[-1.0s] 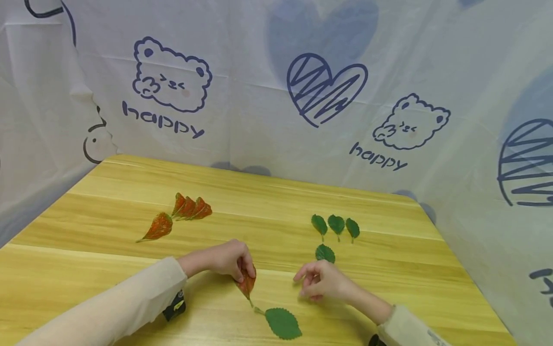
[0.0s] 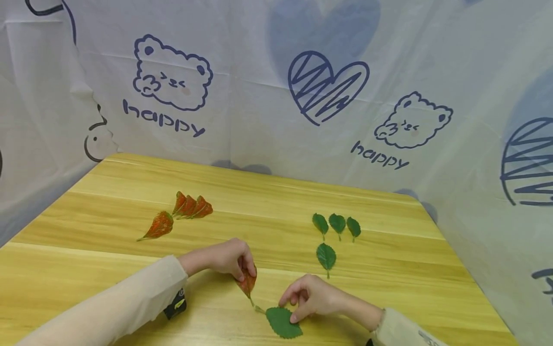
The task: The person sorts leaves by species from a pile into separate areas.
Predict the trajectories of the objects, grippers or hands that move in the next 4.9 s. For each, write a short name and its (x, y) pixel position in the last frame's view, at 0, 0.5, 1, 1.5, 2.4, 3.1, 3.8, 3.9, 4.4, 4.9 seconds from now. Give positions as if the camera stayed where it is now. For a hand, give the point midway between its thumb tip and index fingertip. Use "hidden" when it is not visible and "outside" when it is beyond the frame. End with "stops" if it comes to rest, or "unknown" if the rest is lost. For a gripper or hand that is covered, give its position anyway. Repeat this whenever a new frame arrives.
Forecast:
red leaf: (247, 283) (246, 283) (247, 279) (240, 280) (232, 265) (226, 248) (216, 232) (215, 230) (196, 224) (178, 228)
left hand: (248, 274) (248, 272) (251, 263) (237, 272) (228, 259) (219, 238) (212, 228) (210, 224) (197, 216) (185, 216)

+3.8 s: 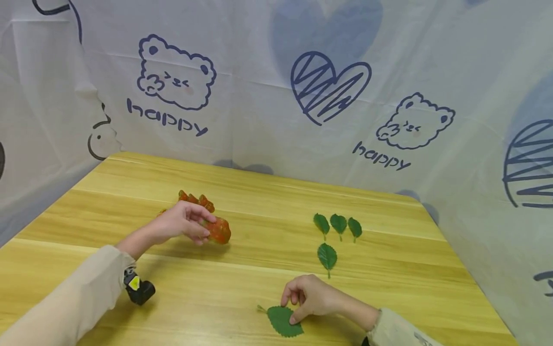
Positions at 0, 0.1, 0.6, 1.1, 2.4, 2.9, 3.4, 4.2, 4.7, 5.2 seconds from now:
red leaf: (218, 231) (217, 229) (199, 223) (181, 227) (175, 232) stops
large green leaf: (284, 321) (284, 321) (284, 321) (284, 321) (285, 317) (283, 312) (281, 314) (282, 302) (282, 283) (286, 269)
left hand: (214, 226) (212, 223) (199, 214) (187, 215) (183, 222) stops

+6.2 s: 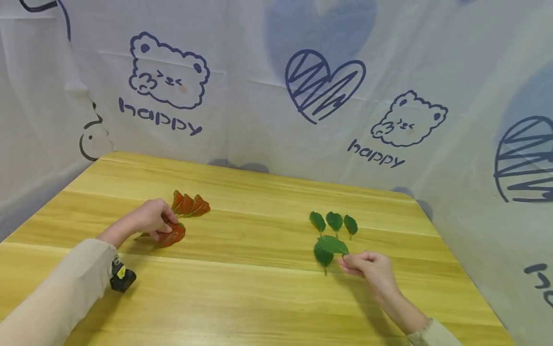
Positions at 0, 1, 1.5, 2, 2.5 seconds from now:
large green leaf: (333, 245) (344, 257) (342, 259) stops

